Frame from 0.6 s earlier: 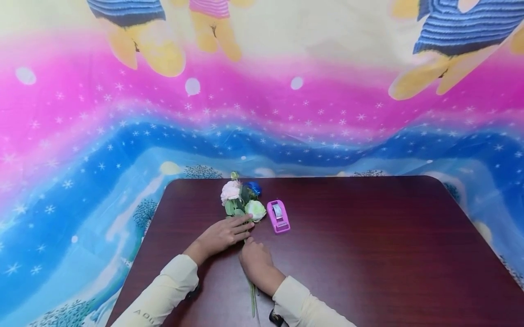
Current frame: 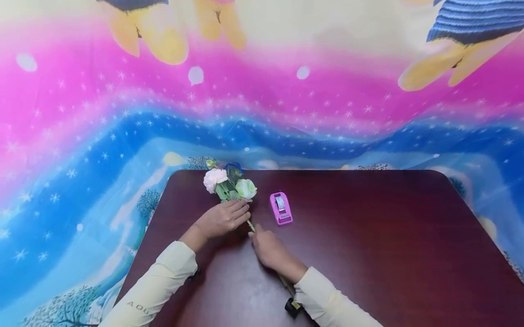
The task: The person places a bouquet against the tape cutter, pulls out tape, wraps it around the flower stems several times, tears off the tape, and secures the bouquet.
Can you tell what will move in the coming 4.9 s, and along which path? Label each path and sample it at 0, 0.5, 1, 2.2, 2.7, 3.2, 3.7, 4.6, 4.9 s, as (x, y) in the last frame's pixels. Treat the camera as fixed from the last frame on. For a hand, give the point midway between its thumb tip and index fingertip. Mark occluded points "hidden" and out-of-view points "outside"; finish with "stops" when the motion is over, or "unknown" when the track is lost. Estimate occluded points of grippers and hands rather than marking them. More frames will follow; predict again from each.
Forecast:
artificial flower bouquet: (235, 195) (224, 199) (219, 213) (220, 217) (229, 229) (235, 230) stops
left hand: (249, 214) (249, 212) (255, 219) (256, 222) (269, 232) (277, 233) (277, 229) (274, 225) (274, 224)
right hand: (254, 236) (266, 232) (275, 230) (276, 227) (290, 228) (292, 215) (291, 214) (290, 205) (290, 207)

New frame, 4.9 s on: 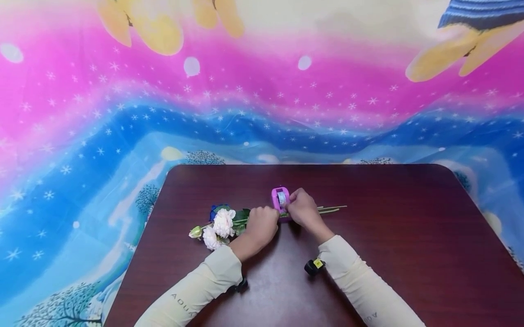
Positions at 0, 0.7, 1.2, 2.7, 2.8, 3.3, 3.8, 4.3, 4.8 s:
right hand: (291, 203) (298, 231) (301, 233) (296, 227) (295, 226) (292, 218) stops

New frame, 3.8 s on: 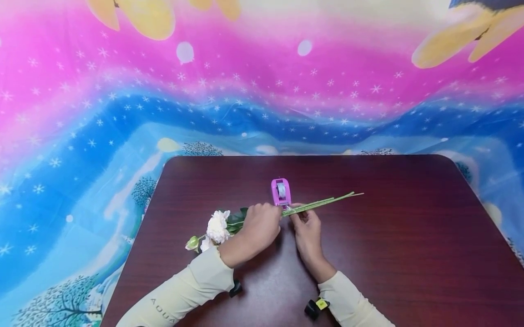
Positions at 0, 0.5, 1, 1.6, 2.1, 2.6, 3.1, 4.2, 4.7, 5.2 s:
artificial flower bouquet: (232, 225) (231, 225) (231, 224) (232, 225) (231, 224) (231, 222) (229, 222) (232, 212) (229, 215) (228, 208)

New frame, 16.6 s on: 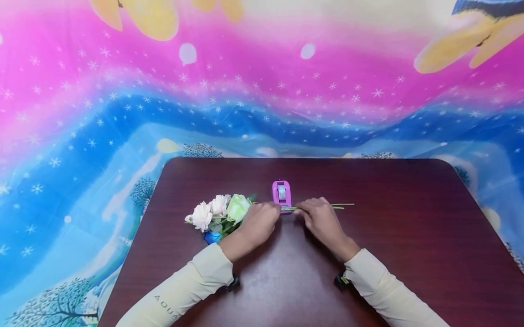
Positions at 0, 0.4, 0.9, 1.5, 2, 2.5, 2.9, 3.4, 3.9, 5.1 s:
left hand: (275, 217) (281, 215) (279, 215) (277, 211) (276, 213) (278, 210) (277, 211) (276, 211) (278, 214) (277, 207)

